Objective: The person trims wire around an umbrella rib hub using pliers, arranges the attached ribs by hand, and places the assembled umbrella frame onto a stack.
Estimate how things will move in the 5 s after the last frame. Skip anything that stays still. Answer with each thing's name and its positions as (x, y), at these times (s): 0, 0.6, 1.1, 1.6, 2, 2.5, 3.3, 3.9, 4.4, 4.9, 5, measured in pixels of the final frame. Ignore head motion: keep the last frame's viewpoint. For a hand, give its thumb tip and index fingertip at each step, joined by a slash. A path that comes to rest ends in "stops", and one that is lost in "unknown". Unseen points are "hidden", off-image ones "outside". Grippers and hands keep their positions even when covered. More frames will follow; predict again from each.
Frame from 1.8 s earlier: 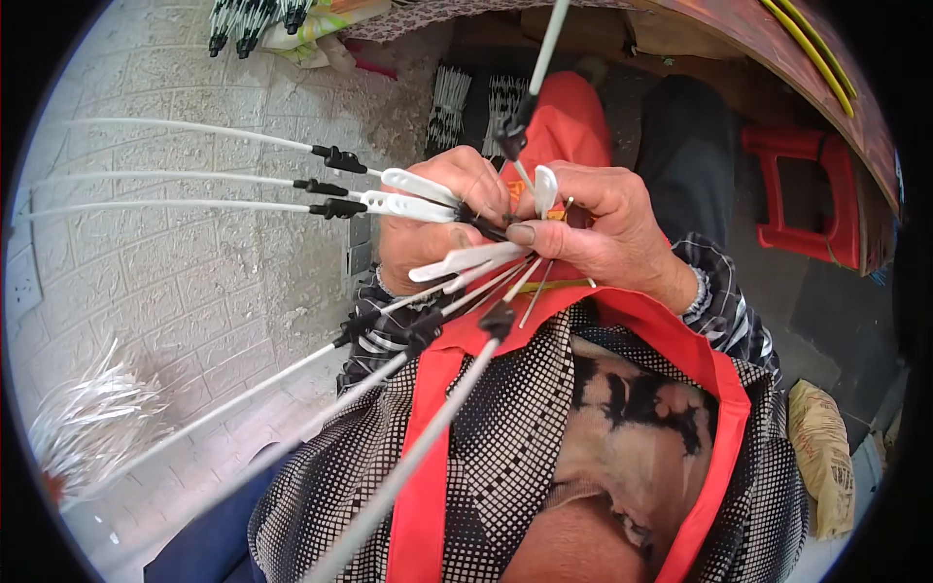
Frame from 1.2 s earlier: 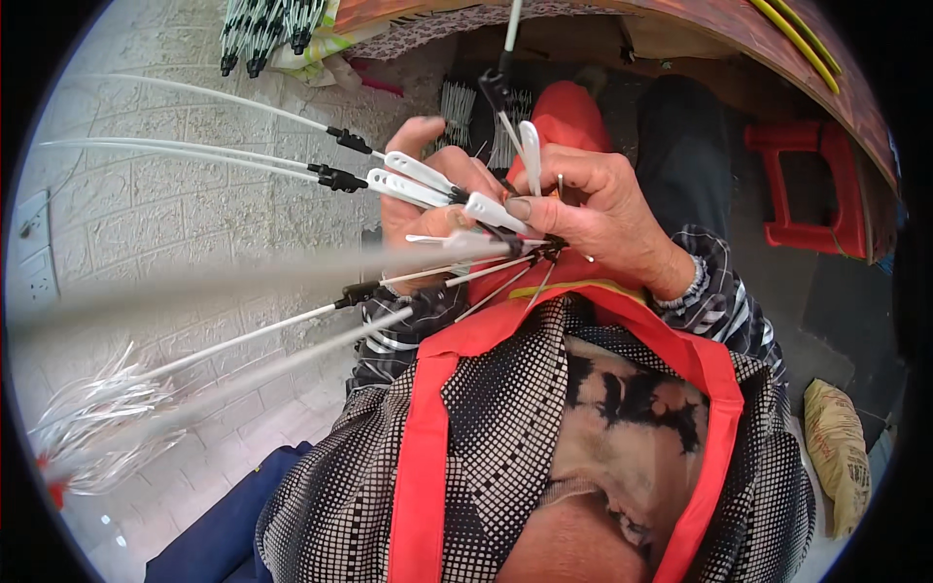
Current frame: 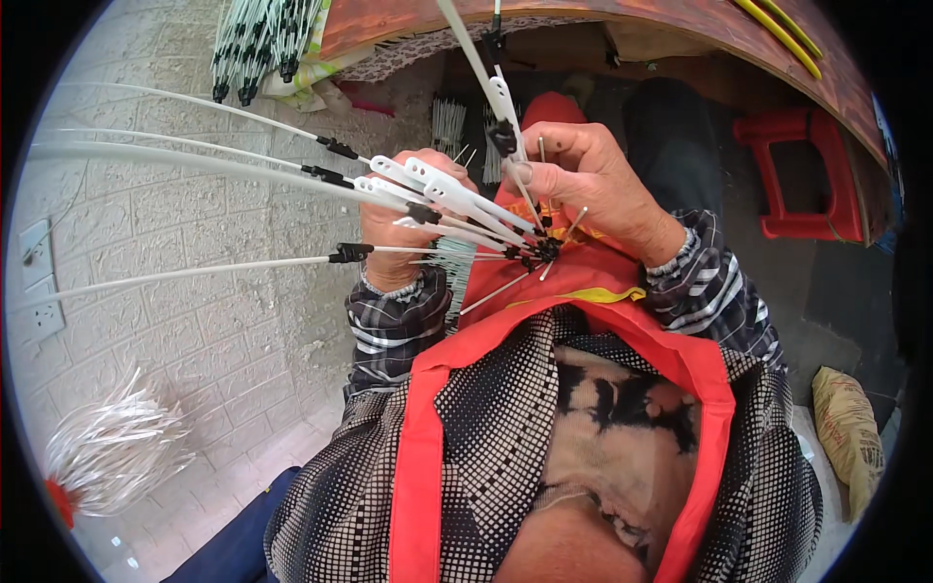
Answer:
left hand: (450, 205)/(446, 170) (460, 194)/(467, 168) (460, 191)/(473, 158) (470, 194)/(460, 170) (471, 197)/(450, 180) (473, 195)/(453, 182) (479, 204)/(463, 176) (475, 209)/(464, 185) (489, 213)/(477, 178) stops
right hand: (516, 181)/(519, 180) (510, 172)/(527, 170) (507, 171)/(531, 173) (510, 170)/(531, 171) (512, 170)/(536, 170) (511, 169)/(534, 168) (516, 174)/(534, 169) (512, 175)/(533, 172) stops

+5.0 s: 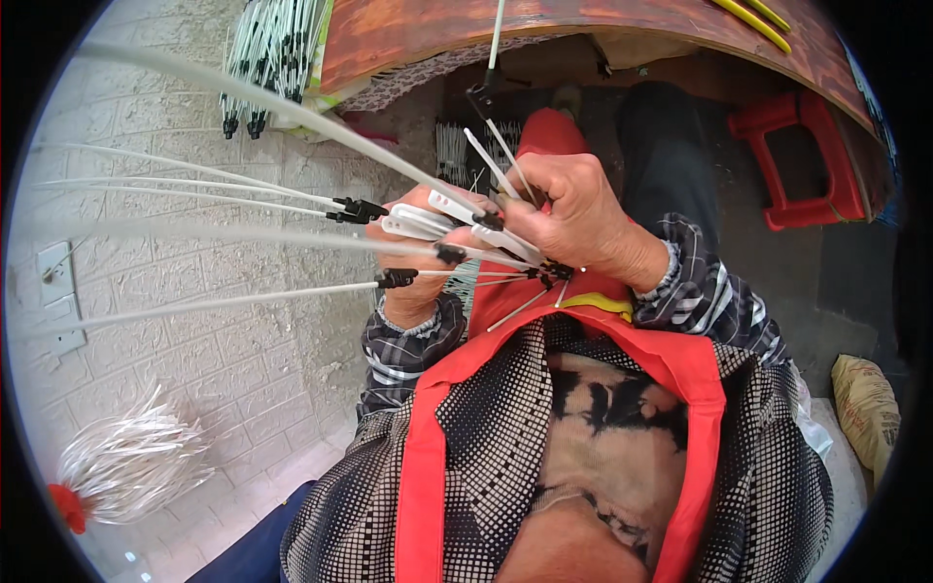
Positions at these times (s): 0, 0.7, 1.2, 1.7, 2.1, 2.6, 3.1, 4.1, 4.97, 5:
white umbrella rib assembly: (501, 239) (494, 239) (492, 241) (486, 236) (488, 239) (507, 228) (524, 220) (517, 219) (507, 208) (507, 209)
left hand: (477, 235)/(471, 202) (475, 219)/(452, 179) (455, 230)/(464, 209) (463, 210)/(461, 195) (461, 196)/(465, 186) (464, 182)/(476, 177) (429, 226)/(462, 138) (503, 184)/(510, 192) (455, 161)/(478, 155) (454, 160)/(477, 153)
right hand: (512, 198)/(517, 192) (512, 219)/(509, 214) (513, 218)/(507, 216) (509, 215)/(510, 209) (509, 219)/(503, 212) (499, 204)/(502, 206) (531, 175)/(525, 173) (529, 181)/(522, 188) (511, 166)/(505, 160) (512, 164)/(505, 158)

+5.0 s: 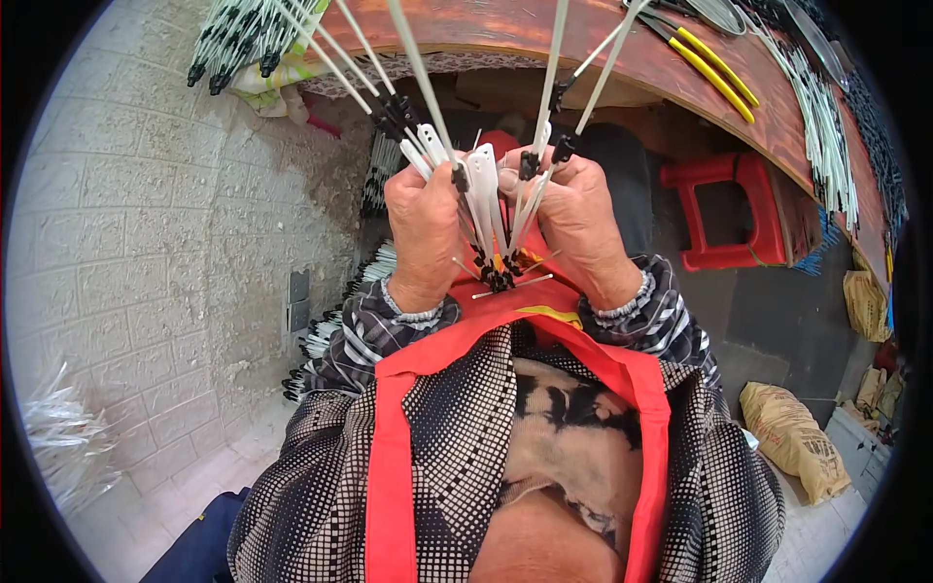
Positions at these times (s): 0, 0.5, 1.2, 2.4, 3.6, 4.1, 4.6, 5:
white umbrella rib assembly: (491, 219) (506, 226) (507, 220) (506, 229) (498, 248) (500, 253) (491, 238) (491, 220)
left hand: (449, 160)/(475, 159) (471, 190)/(481, 167) (489, 191)/(484, 173) (500, 189)/(504, 172) (505, 237)/(501, 227) (498, 220)/(500, 229) (477, 192)/(483, 195) (484, 193)/(480, 173)
right hand: (509, 177)/(501, 170) (531, 184)/(514, 171) (532, 194)/(517, 195) (518, 197)/(506, 172) (528, 244)/(518, 216) (518, 251)/(512, 233) (504, 225)/(513, 210) (500, 201)/(512, 192)

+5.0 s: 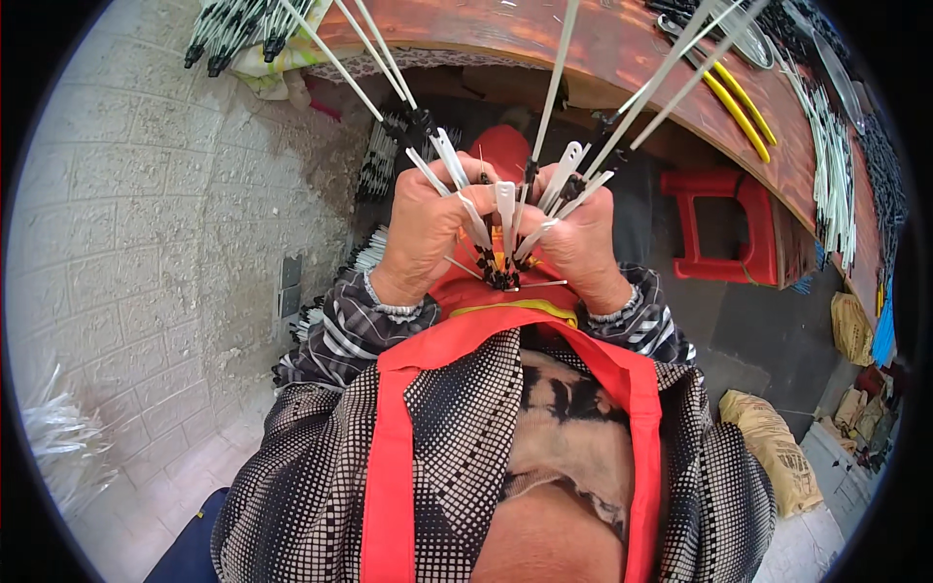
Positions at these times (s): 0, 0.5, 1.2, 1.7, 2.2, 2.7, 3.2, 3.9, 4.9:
white umbrella rib assembly: (501, 226) (518, 224) (524, 241) (530, 240) (531, 247) (538, 227) (551, 218) (524, 240) (513, 233)
black notched plastic hub: hidden hidden hidden hidden hidden hidden outside (464, 145) (504, 187)
left hand: (497, 200)/(494, 178) (506, 194)/(505, 173) (465, 101)/(512, 99) (516, 198)/(519, 199) (541, 180)/(546, 178) outside outside (465, 158)/(474, 149) (472, 190)/(494, 171)
right hand: (511, 208)/(524, 200) (519, 209)/(512, 192) (523, 241)/(512, 222) (528, 239)/(516, 222) (527, 242)/(511, 218) (544, 222)/(529, 213) (551, 211)/(540, 197) (529, 230)/(513, 211) (516, 237)/(515, 215)

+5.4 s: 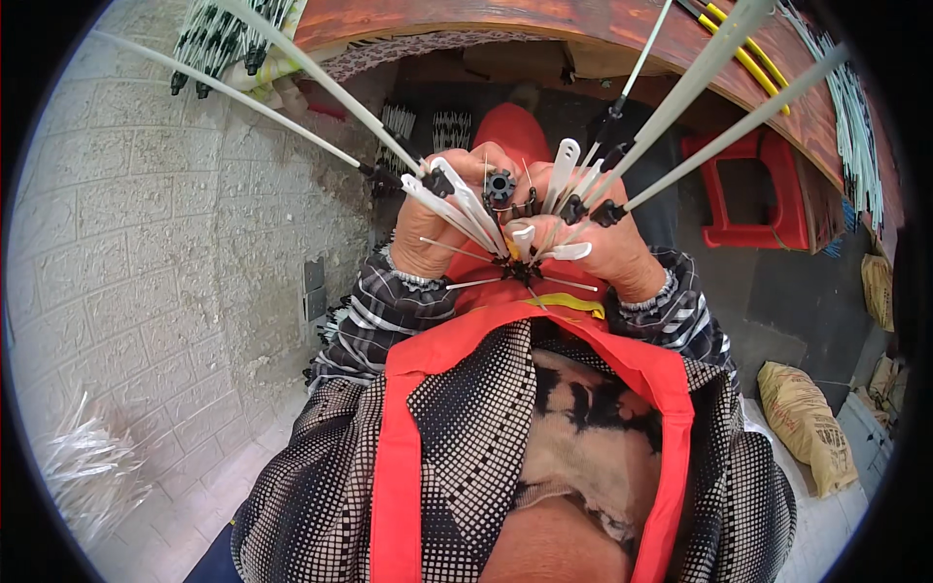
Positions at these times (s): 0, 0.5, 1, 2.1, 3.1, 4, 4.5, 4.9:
white umbrella rib assembly: (513, 233) (515, 231) (517, 234) (517, 231) (495, 239) (508, 242) (508, 245) (500, 246)
black notched plastic hub: (499, 185) (502, 188) (500, 193) (496, 190) (476, 199) (489, 203) (492, 206) (483, 212)
left hand: (454, 178)/(491, 178) (478, 190)/(504, 164) (472, 198)/(498, 174) (451, 200)/(480, 167) (474, 224)/(474, 181) (485, 234)/(485, 181) (491, 236)/(495, 185) (483, 246)/(488, 191)
right hand: (519, 232)/(516, 210) (518, 232)/(515, 201) (509, 236)/(516, 202) (506, 227)/(509, 195) (514, 235)/(498, 203) (519, 224)/(522, 206) (521, 223)/(521, 204) (514, 232)/(513, 213)

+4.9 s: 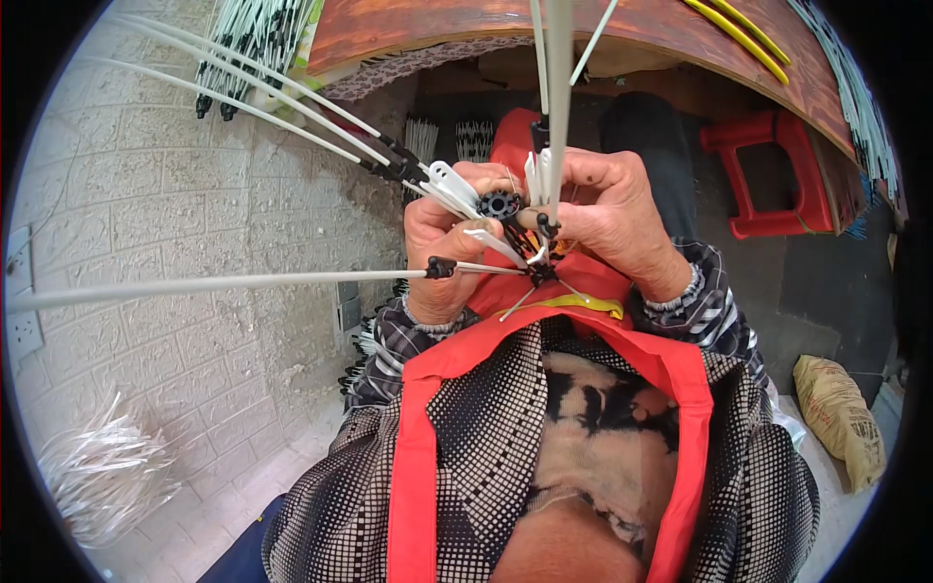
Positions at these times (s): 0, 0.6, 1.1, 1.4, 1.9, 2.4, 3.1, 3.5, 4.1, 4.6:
white umbrella rib assembly: (518, 236) (510, 241) (504, 242) (508, 235) (506, 236) (498, 231) (492, 220) (490, 225) (490, 233) (493, 221)
black notched plastic hub: (499, 204) (492, 203) (485, 203) (481, 201) (473, 199) (481, 203) (480, 184) (477, 186) (463, 200) (482, 180)
left hand: (500, 236)/(501, 184) (493, 230)/(497, 184) (488, 228)/(487, 182) (490, 226)/(488, 182) (479, 221)/(479, 182) (469, 227)/(477, 184) (458, 218)/(437, 139) (454, 219)/(424, 143) (462, 223)/(429, 154) (477, 203)/(433, 142)
right hand: (530, 222)/(528, 204) (526, 218)/(527, 204) (522, 224)/(516, 207) (526, 221)/(520, 204) (521, 216)/(514, 202) (512, 219)/(508, 205) (517, 207)/(502, 185) (514, 203)/(498, 186) (512, 216)/(492, 200) (504, 203)/(519, 180)

